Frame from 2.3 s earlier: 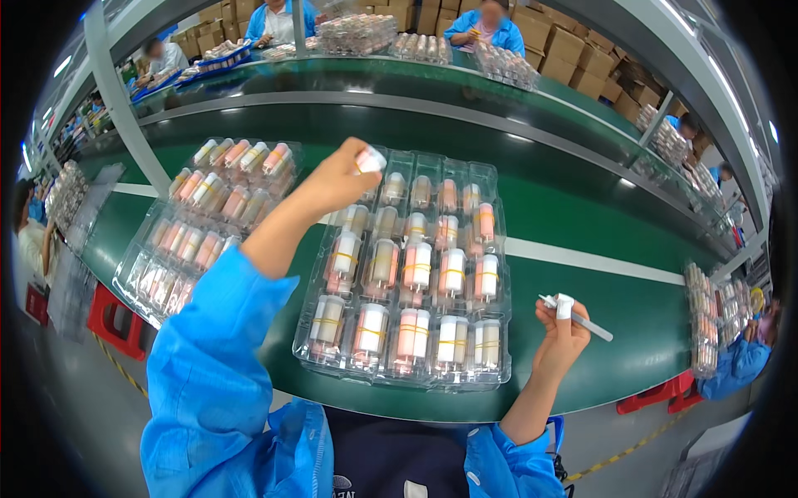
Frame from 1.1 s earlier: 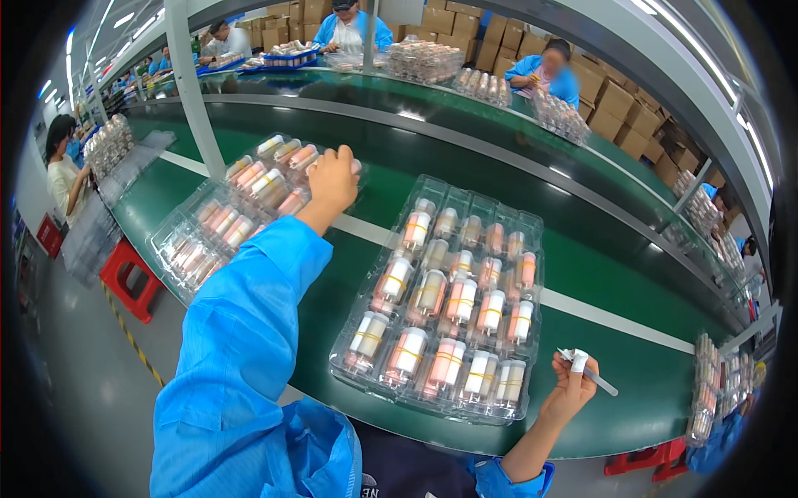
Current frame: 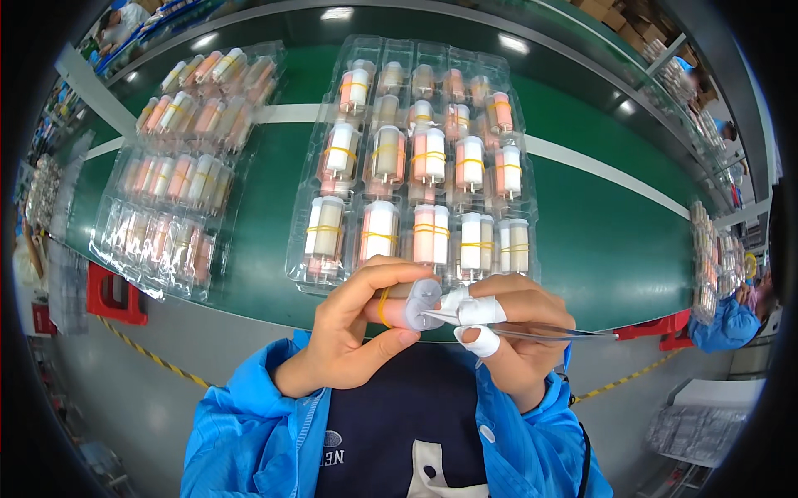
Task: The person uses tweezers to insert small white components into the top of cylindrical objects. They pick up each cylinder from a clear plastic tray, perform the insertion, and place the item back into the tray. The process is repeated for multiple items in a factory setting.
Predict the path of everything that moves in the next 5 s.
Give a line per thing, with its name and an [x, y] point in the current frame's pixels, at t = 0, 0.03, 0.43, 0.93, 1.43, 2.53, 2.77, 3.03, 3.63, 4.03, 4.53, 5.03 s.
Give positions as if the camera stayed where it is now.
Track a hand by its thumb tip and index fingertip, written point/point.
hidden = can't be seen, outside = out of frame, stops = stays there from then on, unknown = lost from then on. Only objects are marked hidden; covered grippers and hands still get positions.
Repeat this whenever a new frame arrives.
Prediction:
metal tweezers: [517, 329] [516, 328] [511, 321] [508, 321] [511, 320] [527, 305] [518, 308] [512, 310] [508, 308] [509, 302] [508, 299] [520, 278]
right hand: [453, 334]/[463, 307] [453, 333]/[462, 305] [450, 326]/[455, 299] [448, 325]/[456, 298] [453, 321]/[456, 297] [473, 314]/[478, 284] [459, 314]/[465, 285] [452, 309]/[456, 282] [449, 306]/[448, 281] [450, 301]/[452, 277] [450, 296]/[451, 278] [457, 298]/[452, 280]

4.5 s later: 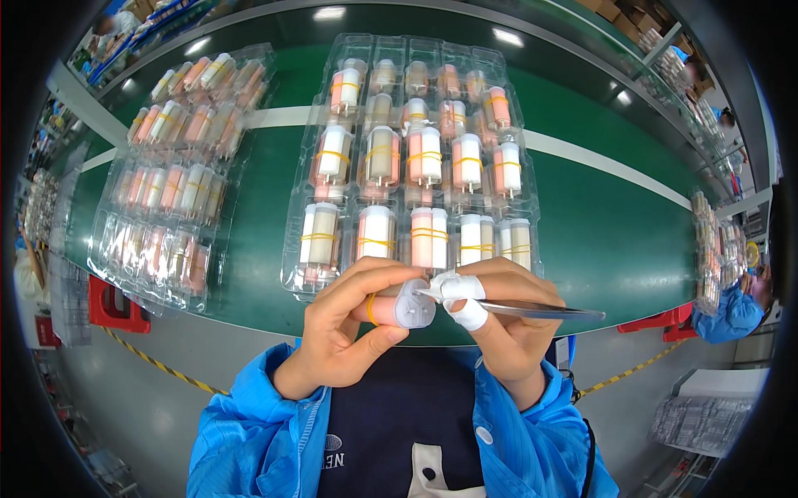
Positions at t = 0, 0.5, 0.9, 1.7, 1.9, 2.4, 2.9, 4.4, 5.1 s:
metal tweezers: [511, 308] [523, 285] [526, 300] [510, 305] [512, 306] [518, 301] [526, 293] [508, 310] [518, 308]
rubber-banded cylinder bundle: [395, 305] [404, 319] [397, 297] [398, 298] [399, 299] [405, 301] [398, 298] [399, 302] [399, 309]
left hand: [411, 336]/[415, 273] [412, 337]/[423, 288] [414, 329]/[397, 255] [414, 321]/[413, 267] [415, 319]/[412, 267] [414, 315]/[419, 267] [420, 320]/[405, 271] [423, 324]/[412, 271] [419, 329]/[410, 279]
right hand: [451, 305]/[452, 287] [458, 307]/[452, 290] [471, 308]/[474, 278] [450, 306]/[453, 278] [450, 306]/[455, 280] [446, 300]/[447, 281] [478, 302]/[482, 272] [441, 307]/[443, 286] [456, 308]/[461, 284]

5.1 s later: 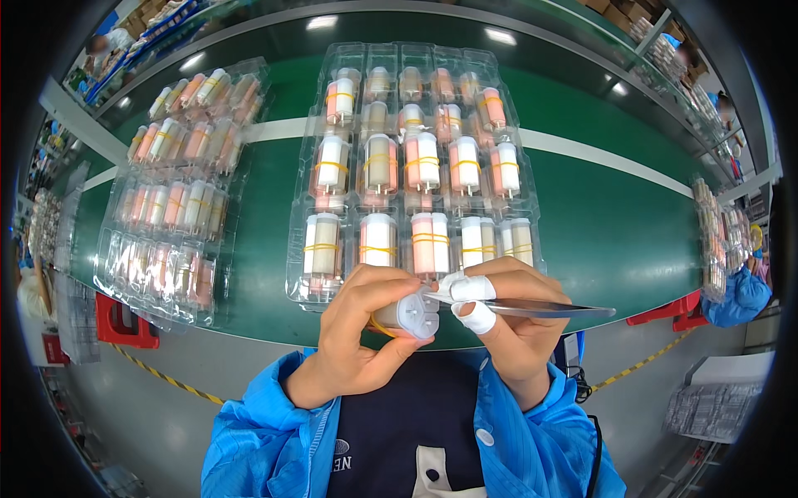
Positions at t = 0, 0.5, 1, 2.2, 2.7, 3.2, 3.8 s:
metal tweezers: [520, 308] [517, 311] [526, 341] [561, 368] [552, 352] [550, 343] [546, 332]
rubber-banded cylinder bundle: [403, 315] [400, 314] [399, 338] [409, 367] [420, 332] [421, 325] [425, 312]
left hand: [424, 334]/[412, 285] [423, 331]/[409, 282] [428, 355]/[408, 306] [412, 393]/[409, 329] [434, 340]/[408, 318] [428, 333]/[414, 317] [429, 320]/[426, 301]
right hand: [459, 311]/[462, 287] [454, 310]/[456, 289] [459, 340]/[465, 319] [515, 379]/[520, 345] [485, 353]/[496, 324] [484, 343]/[494, 322] [472, 322]/[478, 303]

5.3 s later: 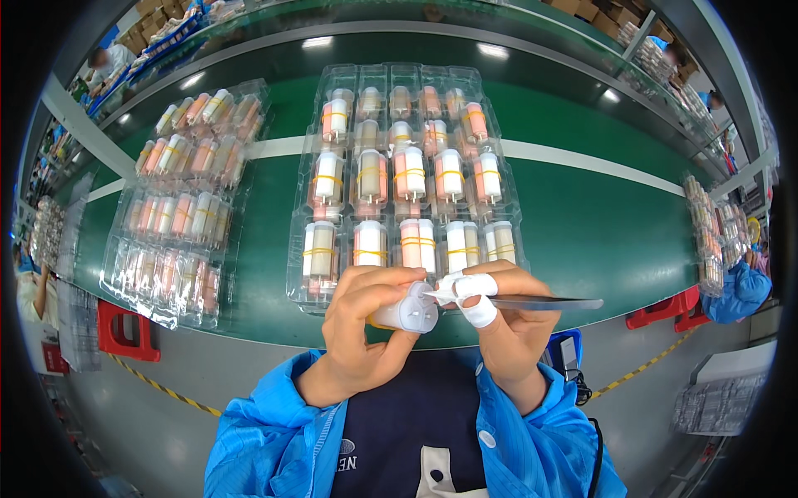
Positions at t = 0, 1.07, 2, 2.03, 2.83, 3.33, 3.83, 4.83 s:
metal tweezers: [514, 301] [518, 299] [524, 324] [523, 324] [520, 316] [520, 296] [542, 279] [535, 291]
left hand: [423, 311]/[401, 289] [420, 320]/[393, 287] [416, 343]/[424, 276] [416, 342]/[424, 278] [421, 336]/[424, 278] [419, 331]/[422, 279] [400, 325]/[409, 261] [423, 322]/[412, 286]
right hand: [460, 306]/[462, 285] [463, 309]/[465, 287] [464, 320]/[470, 294] [464, 320]/[470, 294] [459, 313]/[462, 294] [454, 305]/[450, 290] [506, 285]/[505, 267] [488, 301]/[493, 280]

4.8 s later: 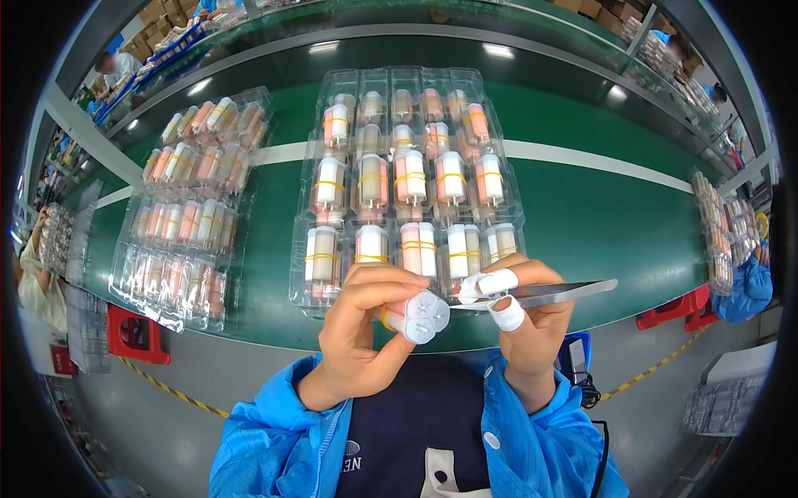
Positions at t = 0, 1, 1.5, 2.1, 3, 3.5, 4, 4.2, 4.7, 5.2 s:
metal tweezers: [534, 295] [561, 287] [582, 277] [592, 241] [597, 247] [583, 240] [568, 243] [605, 299] [479, 356] [486, 354]
rubber-banded cylinder bundle: [413, 315] [419, 310] [438, 305] [376, 96] [366, 121] stops
rubber-banded cylinder bundle: [222, 115] [222, 115] [222, 115] [222, 115] [223, 120] [212, 114] [319, 327] [375, 358] [379, 355] [378, 350]
left hand: [423, 326]/[410, 290] [447, 342]/[410, 271] [454, 333]/[421, 257] [390, 98]/[380, 84] [225, 121]/[214, 117] [216, 115]/[205, 115] [320, 320]/[343, 254] [404, 367]/[391, 300] [404, 370]/[407, 308] [407, 365]/[404, 315]
right hand: [486, 306]/[491, 285] [525, 291]/[526, 274] [553, 275]/[552, 262] [576, 230]/[570, 223] [580, 234]/[579, 227] [561, 229]/[568, 221] [547, 238]/[548, 230] [586, 288]/[585, 266] [437, 369]/[438, 340] [432, 362]/[435, 336]

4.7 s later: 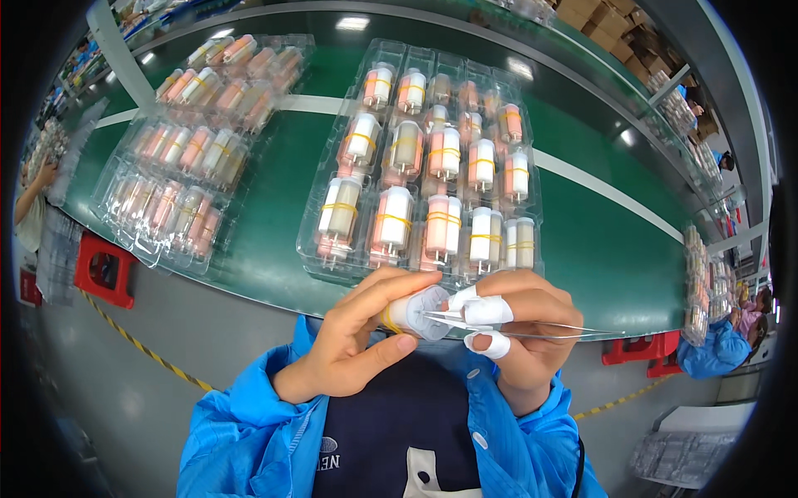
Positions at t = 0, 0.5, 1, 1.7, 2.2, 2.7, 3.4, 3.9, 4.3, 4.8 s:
metal tweezers: [514, 329] [519, 328] [514, 322] [512, 324] [510, 328] [515, 319] [512, 316] [514, 323] [512, 321] [529, 298]
left hand: [417, 342]/[432, 275] [418, 338]/[426, 282] [416, 333]/[424, 277] [414, 335]/[428, 280] [404, 328]/[426, 281] [408, 339]/[422, 282] [408, 340]/[419, 283] [407, 341]/[421, 285] [404, 331]/[425, 287] [412, 341]/[414, 281]
right hand: [464, 340]/[475, 306] [459, 332]/[468, 303] [453, 327]/[460, 301] [450, 326]/[453, 305] [450, 326]/[443, 308] [460, 318]/[463, 296] [456, 316]/[456, 294] [454, 320]/[454, 304] [452, 318]/[446, 301] [487, 313]/[488, 288]

